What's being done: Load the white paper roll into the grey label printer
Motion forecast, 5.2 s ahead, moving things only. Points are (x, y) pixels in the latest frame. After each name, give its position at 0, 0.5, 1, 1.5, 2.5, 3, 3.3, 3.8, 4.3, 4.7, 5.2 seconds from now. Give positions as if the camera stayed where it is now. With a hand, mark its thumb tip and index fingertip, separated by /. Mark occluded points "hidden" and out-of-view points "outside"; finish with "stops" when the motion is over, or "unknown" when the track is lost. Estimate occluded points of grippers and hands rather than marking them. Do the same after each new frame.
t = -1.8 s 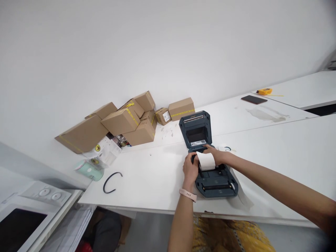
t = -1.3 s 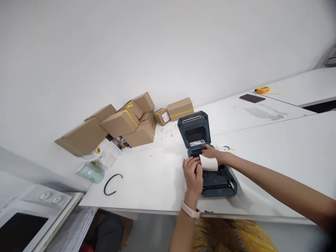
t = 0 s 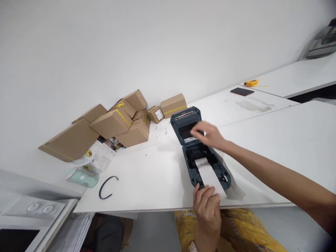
grey label printer: (200, 153) (200, 154) (203, 161) (204, 164) (204, 164) (205, 164) (205, 164) (204, 163) (204, 163) (204, 159) (201, 154)
left hand: (213, 197)/(222, 197) (213, 200)/(223, 202) (213, 201)/(221, 201) (213, 202)/(221, 202) (196, 172)/(186, 164) (211, 191)/(222, 207) (220, 188)/(222, 205) (211, 203)/(210, 205) (205, 188)/(189, 175) (196, 185)/(186, 174) (189, 168)/(186, 162)
right hand: (192, 132)/(188, 135) (194, 111)/(188, 116) (220, 172)/(213, 159) (221, 180)/(215, 168) (222, 175)/(222, 162) unknown

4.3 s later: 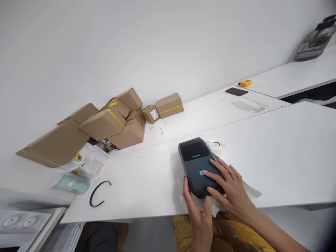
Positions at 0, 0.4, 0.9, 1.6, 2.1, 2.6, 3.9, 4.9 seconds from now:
grey label printer: (202, 167) (201, 162) (199, 158) (198, 157) (197, 155) stops
large white label roll: (216, 147) (216, 147) (216, 147) (216, 147) (216, 147) (216, 147) (213, 140) (197, 162)
left hand: (203, 195)/(186, 180) (194, 191)/(183, 179) (186, 173)/(183, 166) (187, 155)/(179, 149) (183, 157)/(178, 148) (183, 156)/(178, 149) (183, 157)/(183, 151) (183, 157)/(186, 153)
right hand: (209, 186)/(204, 174) (222, 174)/(220, 154) (191, 116)/(189, 113) (195, 153)/(195, 157) (199, 168)/(196, 167) unknown

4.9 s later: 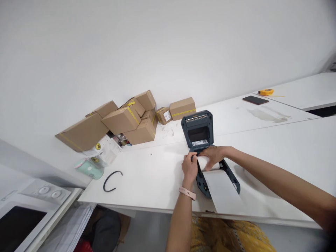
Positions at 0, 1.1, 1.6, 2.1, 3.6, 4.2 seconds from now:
grey label printer: (207, 155) (207, 154) (207, 154) (207, 154) (213, 167) (213, 169)
left hand: (194, 156)/(197, 154) (190, 168)/(189, 165) (228, 201)/(231, 214) (226, 203)/(231, 217) (224, 203)/(232, 219) (203, 176)/(190, 167)
right hand: (208, 171)/(200, 161) (203, 168)/(194, 155) (202, 167)/(194, 155) (198, 154)/(197, 150) (238, 180)/(227, 170) (230, 174)/(228, 164)

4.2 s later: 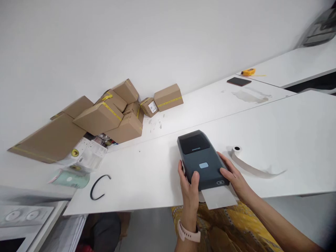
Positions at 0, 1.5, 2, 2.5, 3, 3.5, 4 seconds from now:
left hand: (192, 172)/(179, 162) (211, 195)/(213, 200) (221, 200)/(221, 210) (212, 203)/(220, 218) (180, 180)/(188, 188) (187, 177)/(181, 167) (187, 180)/(182, 168)
right hand: (219, 165)/(216, 153) (229, 167)/(217, 156) (227, 167)/(216, 157) (233, 168)/(222, 158) (208, 175)/(201, 168) (216, 183)/(211, 165) (224, 174)/(220, 157)

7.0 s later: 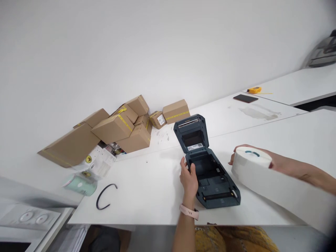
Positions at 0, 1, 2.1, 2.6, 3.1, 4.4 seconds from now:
small white paper roll with black core: (248, 168) (248, 168) (246, 171) hidden hidden (206, 174)
large white label roll: (251, 165) (231, 157) (228, 161) stops
left hand: (191, 164)/(184, 158) (191, 164)/(185, 158) (191, 163)/(186, 157) (192, 164)/(187, 157) (194, 164)/(188, 157) (221, 203)/(228, 206)
right hand: (254, 164)/(234, 153) (235, 162)/(224, 148) (248, 172)/(244, 170) unknown

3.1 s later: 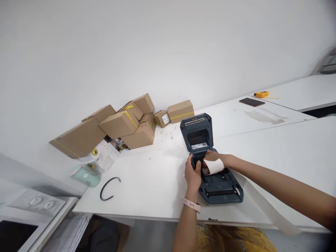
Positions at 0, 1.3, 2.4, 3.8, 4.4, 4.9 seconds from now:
grey label printer: (208, 161) (208, 157) (208, 157) (214, 170) stops
left hand: (198, 161)/(193, 155) (224, 198)/(231, 202) (223, 206)/(233, 212) (223, 209)/(232, 211) (221, 210)/(230, 211) (217, 202)/(210, 186)

